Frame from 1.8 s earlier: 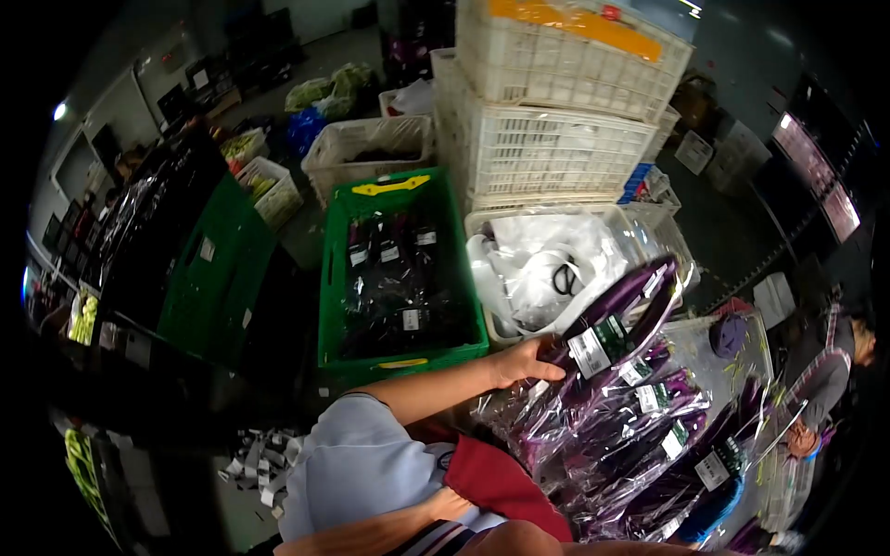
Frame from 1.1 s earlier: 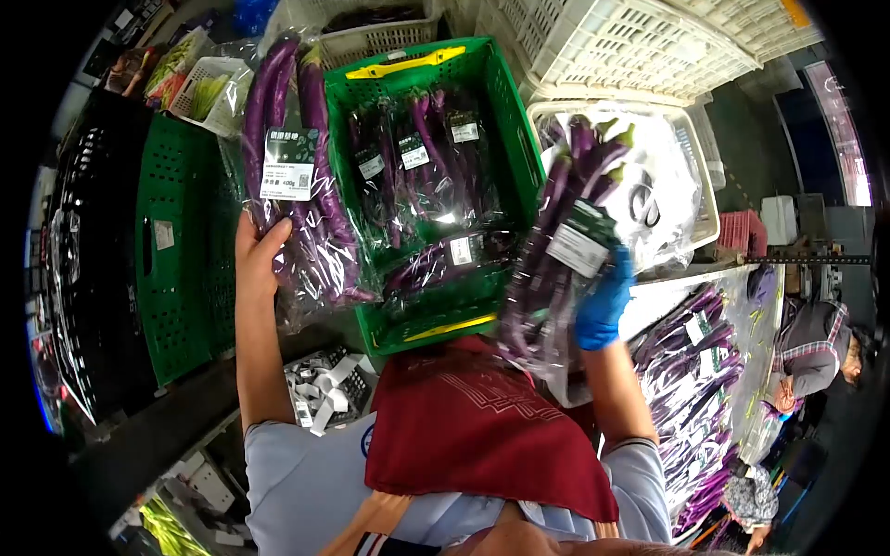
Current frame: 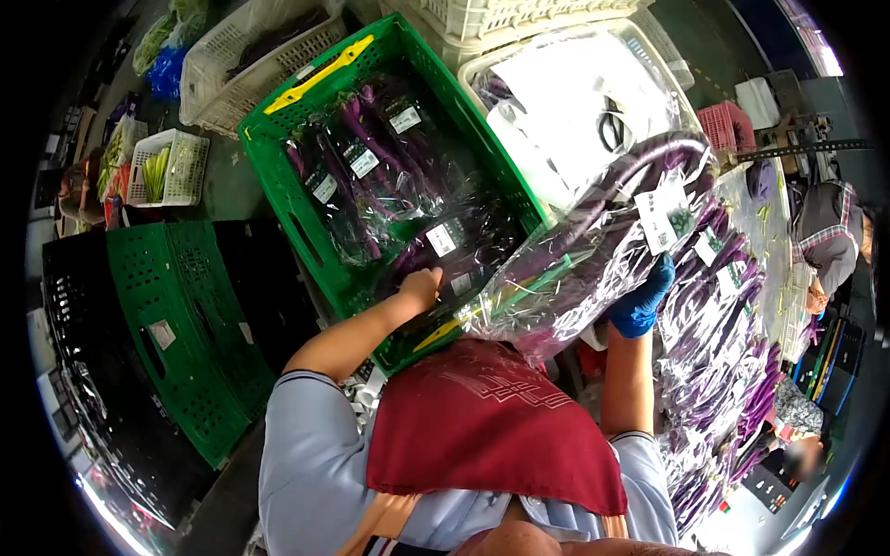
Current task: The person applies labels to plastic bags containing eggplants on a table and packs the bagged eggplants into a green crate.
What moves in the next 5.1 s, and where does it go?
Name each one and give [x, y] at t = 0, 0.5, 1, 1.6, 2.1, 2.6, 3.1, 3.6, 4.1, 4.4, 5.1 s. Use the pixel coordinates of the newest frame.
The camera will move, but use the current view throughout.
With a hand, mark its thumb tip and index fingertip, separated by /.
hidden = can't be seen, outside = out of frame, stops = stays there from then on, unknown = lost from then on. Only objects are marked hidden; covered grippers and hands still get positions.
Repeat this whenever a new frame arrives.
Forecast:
bag of purple eggplants: [598, 253] [484, 197] [354, 177] [358, 192] [358, 192] [358, 192] hidden hidden hidden hidden hidden
bag of purple eggplants: hidden hidden [686, 257] [686, 257] [698, 273] [504, 157] [378, 154] stops
bag of purple eggplants: hidden hidden hidden [728, 303] [715, 325] [770, 328] [467, 141] [435, 148] [438, 127] stops
left hand: [438, 296]/[433, 276] [422, 217]/[446, 196] [336, 197]/[313, 185] [585, 174]/[584, 158] [706, 275]/[700, 264] [495, 198]/[478, 175] [375, 174]/[369, 173] [370, 172]/[365, 179] [417, 141]/[411, 117] [411, 139]/[410, 122] [691, 255]/[686, 258]
right hand: [662, 256]/[642, 223] [512, 227]/[497, 212] [397, 224]/[390, 217] [726, 328]/[730, 318] [733, 336]/[732, 332] [768, 362]/[776, 351] [493, 162]/[492, 129] [435, 212]/[432, 191] [471, 262]/[467, 248] [520, 287]/[517, 266] [694, 307]/[704, 293]

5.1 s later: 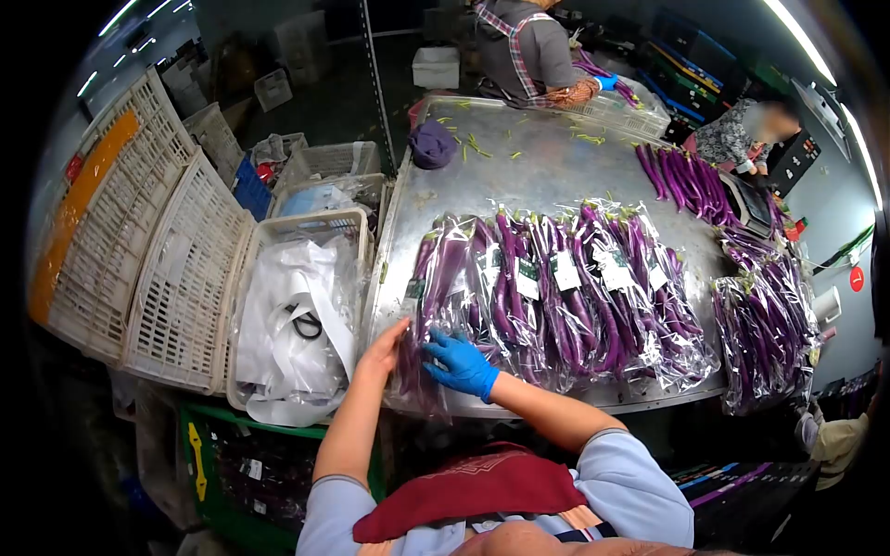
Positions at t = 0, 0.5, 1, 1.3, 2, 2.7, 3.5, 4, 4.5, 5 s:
bag of purple eggplants: [431, 309] [350, 388] [257, 499] [317, 490] [309, 490] stops
bag of purple eggplants: [476, 292] [451, 308] [411, 291] [292, 484] [323, 512] [353, 505] [361, 505] stops
bag of purple eggplants: hidden hidden hidden hidden hidden hidden hidden [489, 302] [480, 290] [400, 341]
bag of purple eggplants: hidden hidden hidden hidden hidden hidden hidden [524, 316] [507, 298] [436, 339]
left hand: [409, 320]/[419, 319] [346, 410]/[339, 388] [263, 521]/[252, 499] [317, 510]/[317, 498] [333, 517]/[313, 498] [350, 528]/[334, 502] [332, 506]/[309, 497] [306, 418]/[305, 406] [479, 308]/[486, 311] [397, 338]/[395, 339]
right hand: [432, 359]/[427, 339] [442, 293]/[448, 282] [435, 303]/[422, 293] [300, 487]/[296, 475] [332, 534]/[334, 536] [373, 492]/[372, 491] [369, 487]/[369, 488] [520, 321]/[523, 311] [489, 353]/[496, 317] [450, 341]/[447, 341]

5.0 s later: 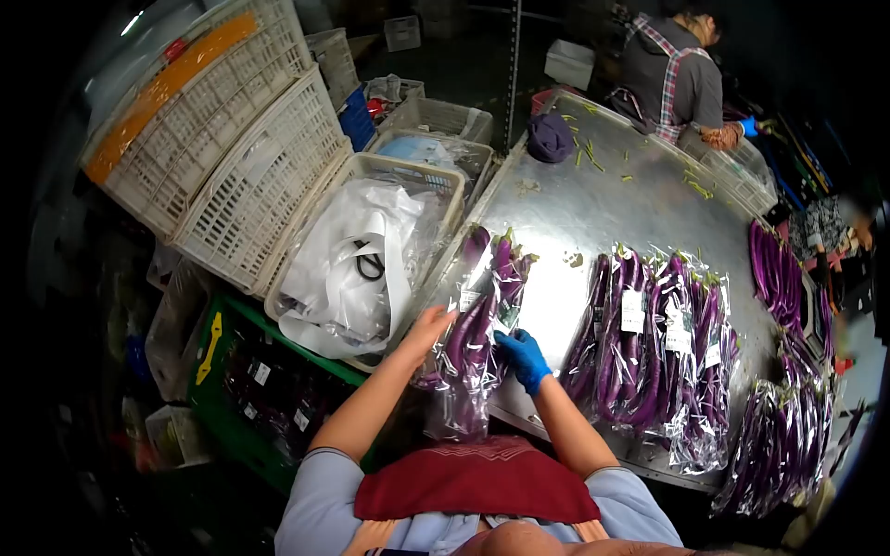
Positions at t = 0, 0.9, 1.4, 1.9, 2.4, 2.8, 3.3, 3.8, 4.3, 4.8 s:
bag of purple eggplants: [456, 317] [288, 362] [159, 426] [191, 400] [231, 365] stops
bag of purple eggplants: [489, 327] [446, 325] [347, 336] [321, 360] [267, 416] [260, 393] stops
left hand: [454, 313]/[451, 312] [303, 393]/[303, 358] [172, 444]/[164, 432] [195, 411]/[196, 397] [230, 380]/[225, 370] [233, 388]/[219, 374] [258, 416]/[255, 393] [258, 421]/[248, 396] [264, 334]/[258, 315] [458, 385]/[465, 364]
right hand: [503, 335]/[500, 333] [464, 343]/[454, 329] [349, 355]/[345, 350] [316, 366]/[314, 357] [258, 420]/[256, 402] [259, 414]/[259, 413] [310, 432]/[309, 431] [330, 427]/[328, 424] [471, 400]/[470, 387] [664, 330]/[684, 319]

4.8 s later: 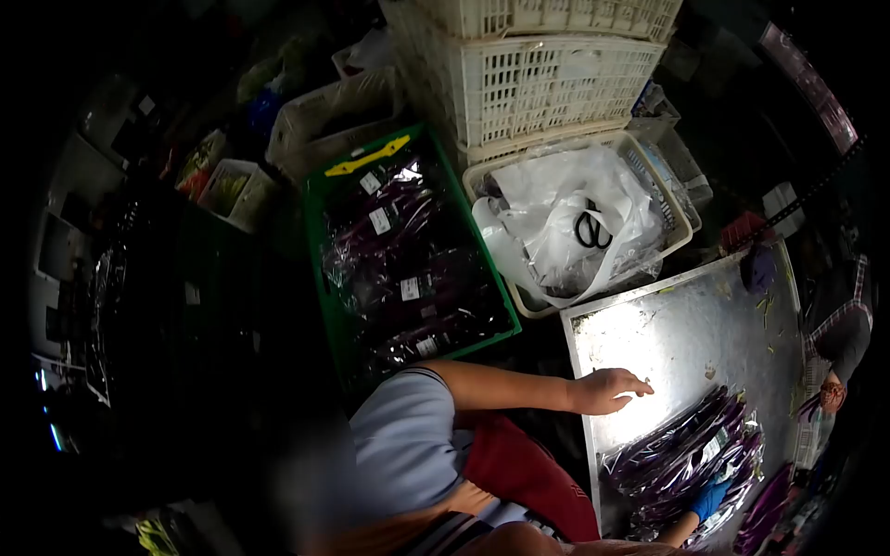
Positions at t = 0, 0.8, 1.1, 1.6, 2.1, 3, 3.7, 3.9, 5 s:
bag of purple eggplants: [378, 188] [378, 188] [376, 185] [370, 191] [369, 199] [334, 218] [335, 224] [335, 222] [341, 245]
bag of purple eggplants: [688, 480] [746, 428] [526, 296] [397, 248] [401, 256] [410, 210] [428, 206] stops
left hand: [626, 396]/[649, 387] [357, 207]/[355, 201] [367, 192]/[354, 180] [366, 203]/[359, 202] [373, 210]/[376, 209] [354, 231]/[350, 233] [344, 237]/[338, 247] [350, 252]/[337, 254] [679, 441]/[669, 446]
right hand: [720, 471]/[731, 476] [750, 406]/[757, 399] [547, 263]/[549, 260] [402, 236]/[401, 235] [410, 238]/[401, 235] [401, 197]/[405, 200] [373, 244]/[364, 226] [381, 258]/[375, 236] [684, 452]/[701, 446]

